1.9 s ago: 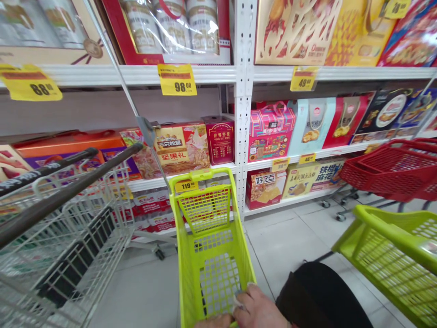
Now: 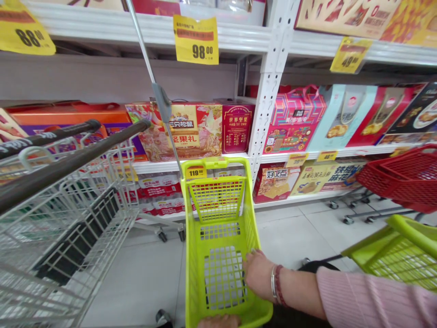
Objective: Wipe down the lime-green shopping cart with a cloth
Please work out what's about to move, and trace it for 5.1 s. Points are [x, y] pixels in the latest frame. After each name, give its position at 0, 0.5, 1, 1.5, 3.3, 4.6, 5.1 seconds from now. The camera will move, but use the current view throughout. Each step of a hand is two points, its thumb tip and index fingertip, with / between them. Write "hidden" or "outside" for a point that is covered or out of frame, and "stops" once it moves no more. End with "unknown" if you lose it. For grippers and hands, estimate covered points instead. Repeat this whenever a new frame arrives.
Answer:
small lime-green shopping cart with pole: hidden hidden [220, 238] [221, 239] [229, 243] [218, 241] [218, 236]
small white and grey cloth: hidden [253, 259] [235, 314] [233, 320] [265, 322] [282, 307] [290, 305]
right hand: [254, 283]/[254, 284] [250, 294]/[250, 294] [240, 327]/[231, 308] [243, 324]/[231, 316] outside [291, 324]/outside [300, 319]/[295, 326]

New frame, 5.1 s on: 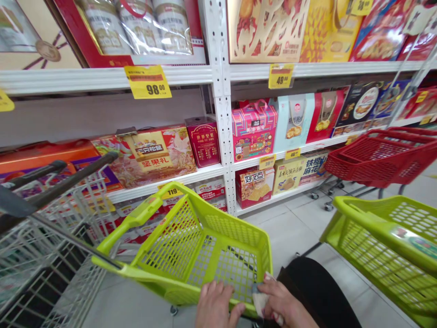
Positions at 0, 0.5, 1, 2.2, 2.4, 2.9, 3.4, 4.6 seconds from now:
small lime-green shopping cart with pole: [193, 251] [183, 257] [181, 258] [178, 253] stops
small white and grey cloth: [260, 301] [254, 274] [251, 273] [250, 260] [248, 254] [248, 248] [249, 257] [248, 271]
left hand: [240, 304]/[233, 294] [228, 304]/[227, 309] [225, 303]/[225, 306] [224, 288]/[225, 295] [227, 282]/[226, 288] [229, 279]/[227, 287] stops
right hand: [268, 312]/[265, 320] [263, 283]/[257, 290] [258, 283]/[252, 288] [257, 276]/[245, 268] [255, 267]/[243, 261] [254, 258]/[244, 252] [256, 274]/[244, 264] [265, 298]/[242, 268]

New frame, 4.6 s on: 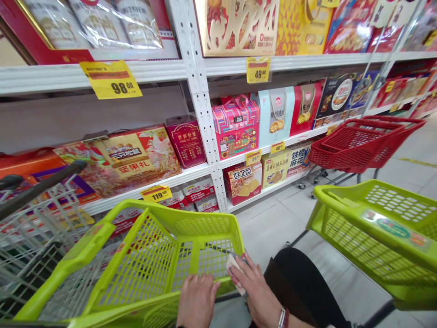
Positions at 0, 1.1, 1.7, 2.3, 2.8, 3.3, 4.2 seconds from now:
small lime-green shopping cart with pole: [160, 260] [155, 261] [153, 265] stops
small white and grey cloth: [234, 270] [236, 268] [223, 273] [198, 283] [225, 274] [212, 275] [215, 285]
left hand: [214, 280]/[214, 288] [214, 281]/[213, 288] [173, 302]/[176, 279] [150, 312]/[157, 294] [156, 307]/[161, 291] [157, 304]/[161, 289] [159, 301]/[163, 287]
right hand: [252, 294]/[228, 268] [246, 280]/[231, 274] [233, 286]/[219, 281] [204, 305]/[195, 299] [233, 292]/[224, 288] [224, 293]/[212, 290] [224, 286]/[213, 277]

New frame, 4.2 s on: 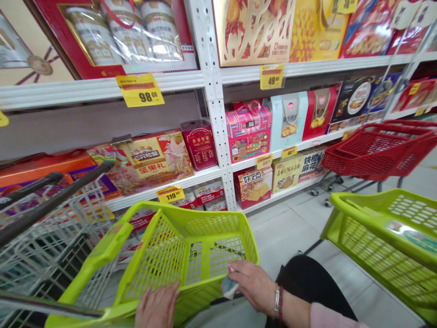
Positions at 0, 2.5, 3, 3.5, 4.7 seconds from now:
small white and grey cloth: [229, 286] [222, 281] [231, 278] [242, 276] [234, 270]
right hand: [238, 288]/[227, 278] [234, 289]/[223, 285] [238, 285]/[231, 282] [250, 281]/[245, 280] [241, 274]/[235, 275]

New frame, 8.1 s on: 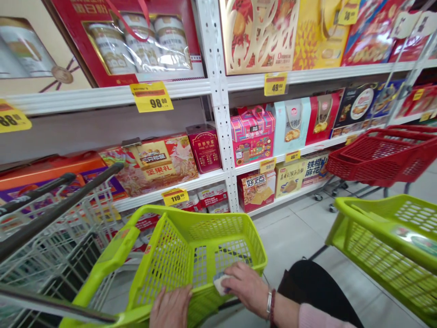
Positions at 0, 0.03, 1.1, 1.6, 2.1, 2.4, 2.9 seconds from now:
small white and grey cloth: [222, 284] [225, 283] [232, 277] [227, 281] [215, 282] [225, 282] [204, 289]
right hand: [226, 290]/[223, 287] [230, 289]/[226, 285] [239, 280]/[232, 280] [234, 285]/[228, 284] [221, 287]/[217, 284] [232, 287]/[226, 285] [211, 292]/[206, 290]

